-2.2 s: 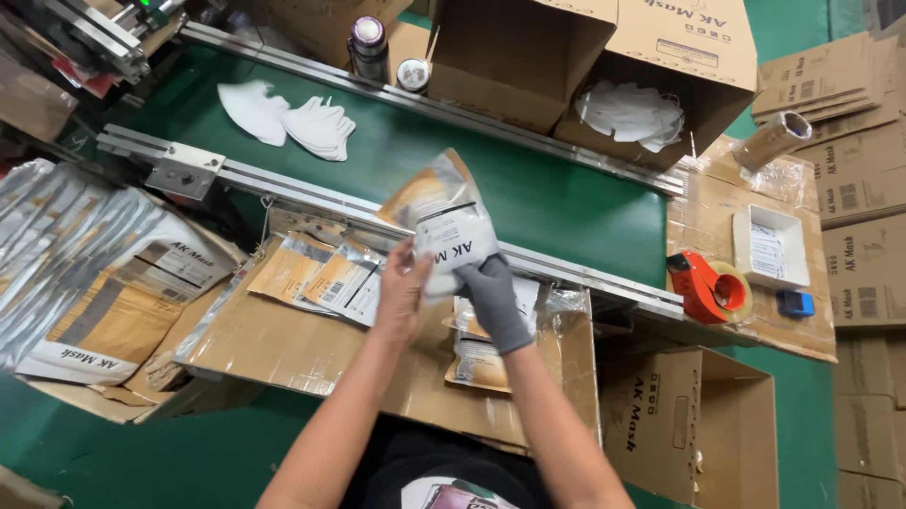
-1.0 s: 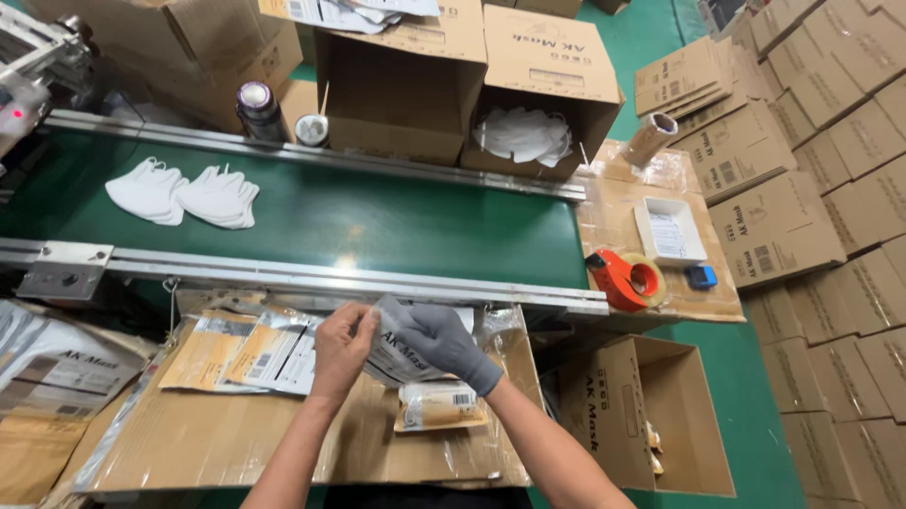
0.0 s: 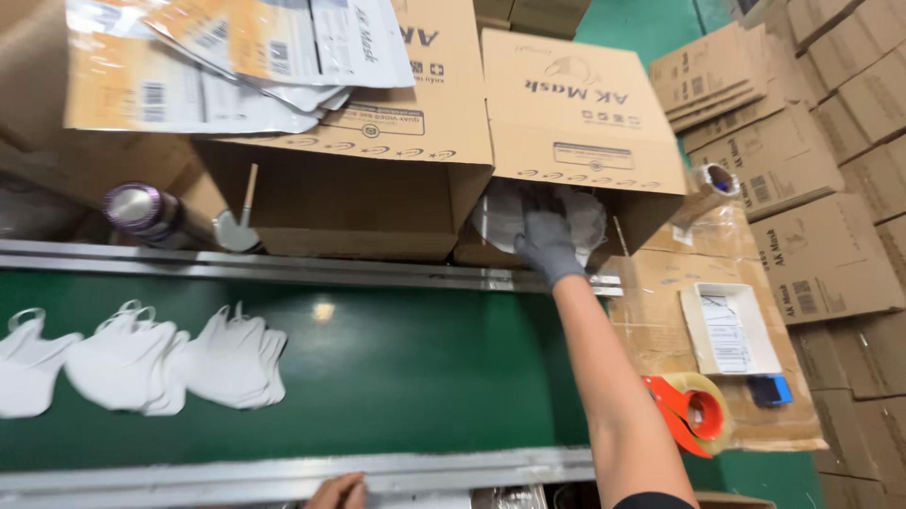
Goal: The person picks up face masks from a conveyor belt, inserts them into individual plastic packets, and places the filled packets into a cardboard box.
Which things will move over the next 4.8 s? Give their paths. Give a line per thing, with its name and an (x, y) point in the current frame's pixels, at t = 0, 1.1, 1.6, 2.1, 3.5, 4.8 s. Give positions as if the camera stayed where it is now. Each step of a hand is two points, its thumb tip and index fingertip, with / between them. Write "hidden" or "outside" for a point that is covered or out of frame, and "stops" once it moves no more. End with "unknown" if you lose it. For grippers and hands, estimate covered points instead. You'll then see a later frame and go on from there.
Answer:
bunch of white face masks: (538, 219) (388, 429) (367, 399) (414, 429) (403, 430) outside
left hand: (362, 474)/(359, 463) (357, 400)/(352, 385) (346, 390)/(342, 379) (419, 448)/(406, 396) (370, 423)/(373, 407) outside
right hand: (522, 237)/(528, 209) (412, 411)/(417, 373) (468, 372)/(474, 367) (432, 422)/(432, 363) (500, 432)/(516, 372) outside

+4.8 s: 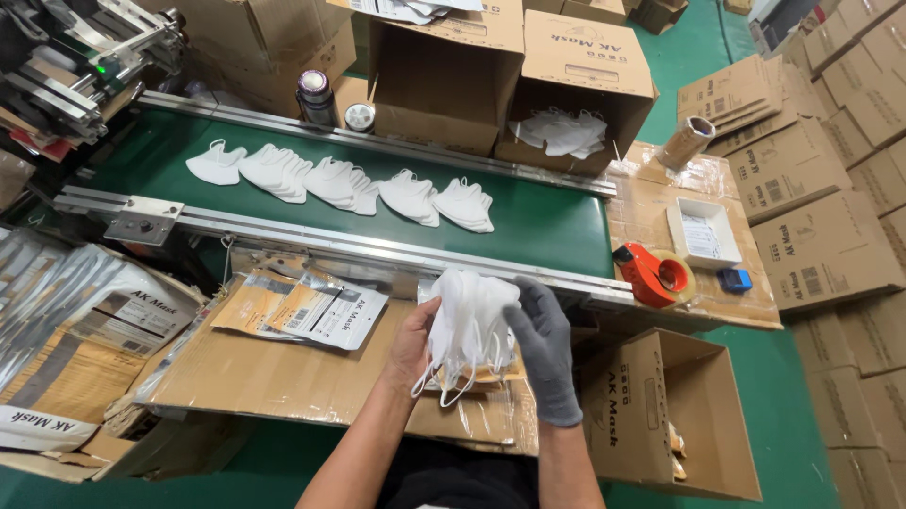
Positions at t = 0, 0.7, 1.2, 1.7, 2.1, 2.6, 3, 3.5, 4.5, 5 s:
bunch of white face masks: (471, 322) (456, 194) (475, 205) (426, 214) (411, 202) (446, 188) (386, 257) (355, 265) (345, 298) (372, 298)
small pile of white masks: (411, 197) (411, 197) (387, 189) (421, 207) hidden hidden hidden hidden hidden hidden
AK Mask plastic packet: (326, 311) (326, 311) (326, 311) (326, 311) (326, 311) (326, 311) (293, 328) (300, 323) (300, 306) (327, 269)
left hand: (439, 297)/(463, 287) (388, 227)/(386, 235) (409, 205)/(399, 200) (411, 238)/(403, 206) (414, 214)/(403, 202) (354, 267)/(343, 261) (309, 329)/(305, 328) (340, 308)/(339, 307) (325, 306)/(319, 296) (363, 271)/(360, 266)
right hand: (508, 307)/(514, 277) (462, 198)/(462, 194) (476, 205)/(483, 195) (432, 224)/(439, 191) (418, 225)/(425, 203) (425, 229)/(435, 215) (397, 252)/(401, 244) (366, 263)/(365, 261) (361, 295)/(358, 295) (350, 301)/(353, 289)

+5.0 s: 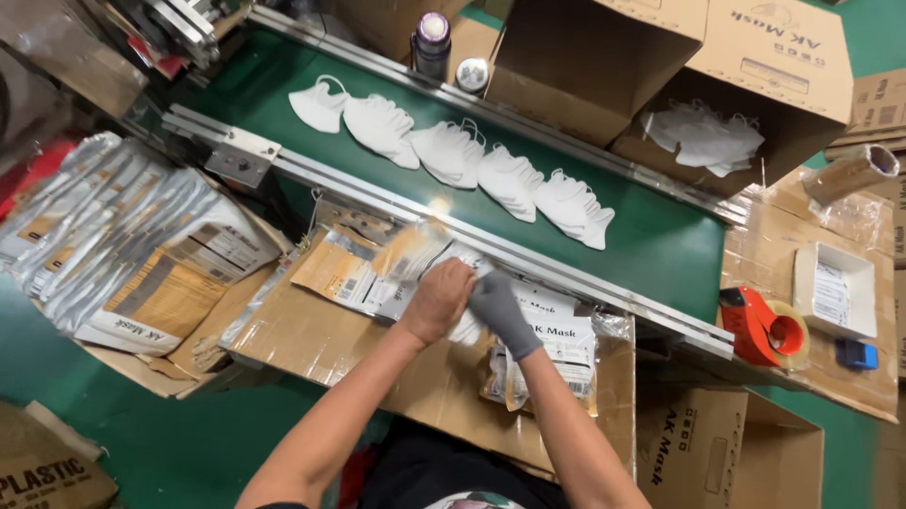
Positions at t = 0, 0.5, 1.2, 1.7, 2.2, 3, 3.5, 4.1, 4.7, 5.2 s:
AK Mask plastic packet: (559, 361) (559, 361) (559, 361) (559, 361) (512, 373) outside (765, 495) outside (678, 508) hidden
stack of filled AK Mask packets: (541, 308) (541, 308) (541, 308) (541, 308) (533, 394) outside (750, 491) outside outside (734, 479)
AK Mask plastic packet: (429, 264) (470, 247) (455, 282) (532, 326) (488, 338) outside (726, 499) outside (644, 488) hidden
left hand: (467, 280)/(466, 274) (487, 308)/(486, 299) (455, 218)/(444, 223) (558, 364)/(543, 298) (493, 398)/(491, 330) (595, 356)/(597, 350) (765, 460)/(776, 457) (713, 484)/(725, 480) (642, 492)/(641, 490) (720, 364)/(720, 359)
right hand: (444, 302)/(448, 287) (484, 267)/(484, 252) (490, 308)/(485, 301) (556, 319)/(572, 306) (559, 354)/(545, 357) outside outside outside (655, 503)/(648, 504) (771, 393)/(764, 394)

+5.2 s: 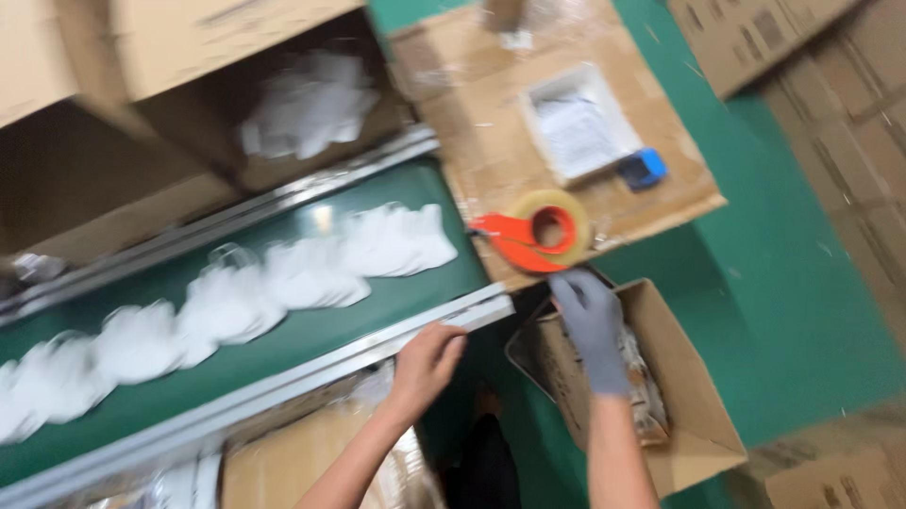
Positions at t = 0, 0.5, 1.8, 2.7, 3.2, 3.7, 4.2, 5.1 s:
stack of white face masks: (399, 239) (377, 237) (161, 325) (167, 390) (189, 368) (156, 501) outside hidden
AK Mask plastic packet: outside outside outside outside outside outside outside (175, 483)
left hand: (462, 342)/(463, 332) (227, 450)/(233, 438) (214, 343)/(206, 334) (222, 398)/(164, 347) outside (190, 498)/(194, 495) outside outside
right hand: (558, 288)/(557, 290) (386, 226)/(410, 214) (170, 356)/(187, 308) (228, 383)/(196, 339) (211, 400)/(216, 361) (196, 458)/(201, 435) (185, 498)/(196, 465) (190, 486)/(165, 476)

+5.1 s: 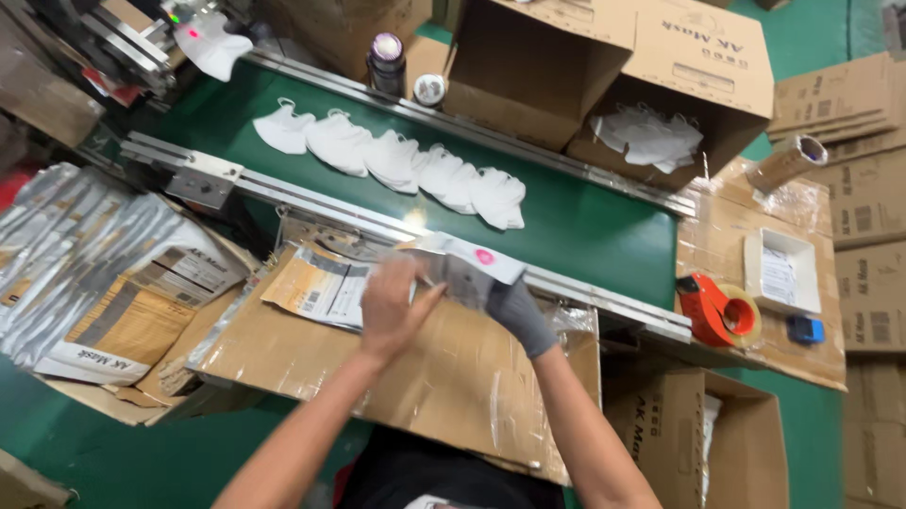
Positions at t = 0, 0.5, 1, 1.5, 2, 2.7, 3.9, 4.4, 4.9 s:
AK Mask plastic packet: (460, 269) (445, 307) (426, 315) (483, 335) stops
stack of white face masks: (497, 197) (497, 197) (497, 197) (497, 194) (516, 188) (495, 174) (423, 190) (425, 209) (384, 270)
left hand: (440, 289)/(423, 274) (440, 255)/(436, 265) (410, 249)/(407, 258) (445, 202)/(442, 198) (506, 236)/(504, 232) (412, 168)/(401, 165) (432, 208)/(427, 182) (352, 313)/(347, 312) (384, 306)/(383, 303)
right hand: (474, 276)/(468, 258) (461, 294)/(462, 286) (469, 320)/(459, 328) (494, 203)/(521, 216) (518, 200)/(529, 204) (500, 190)/(510, 177) (425, 215)/(432, 177) (438, 217)/(439, 211) (410, 273)/(401, 274)

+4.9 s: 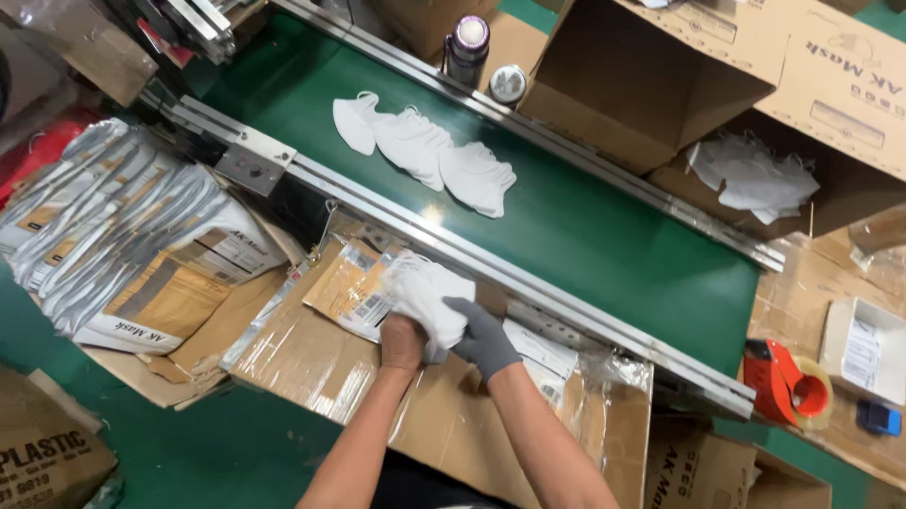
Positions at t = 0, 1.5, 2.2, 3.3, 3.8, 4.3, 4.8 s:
AK Mask plastic packet: (365, 294) (482, 354) (530, 361) (520, 357) hidden hidden hidden
stack of white face masks: (477, 178) (477, 178) (477, 178) (527, 161) (489, 153) (524, 159) (454, 123)
left hand: (418, 322)/(418, 319) (484, 302)/(478, 302) (481, 308)/(485, 313) (513, 206)/(523, 195) (457, 164)/(457, 164) (402, 99)/(401, 78) (445, 150)/(435, 136)
right hand: (453, 300)/(443, 297) (495, 333)/(494, 319) (545, 383)/(549, 365) (537, 185)/(542, 185) (505, 172)/(503, 170) (533, 175)/(535, 172) (507, 146)/(508, 127)

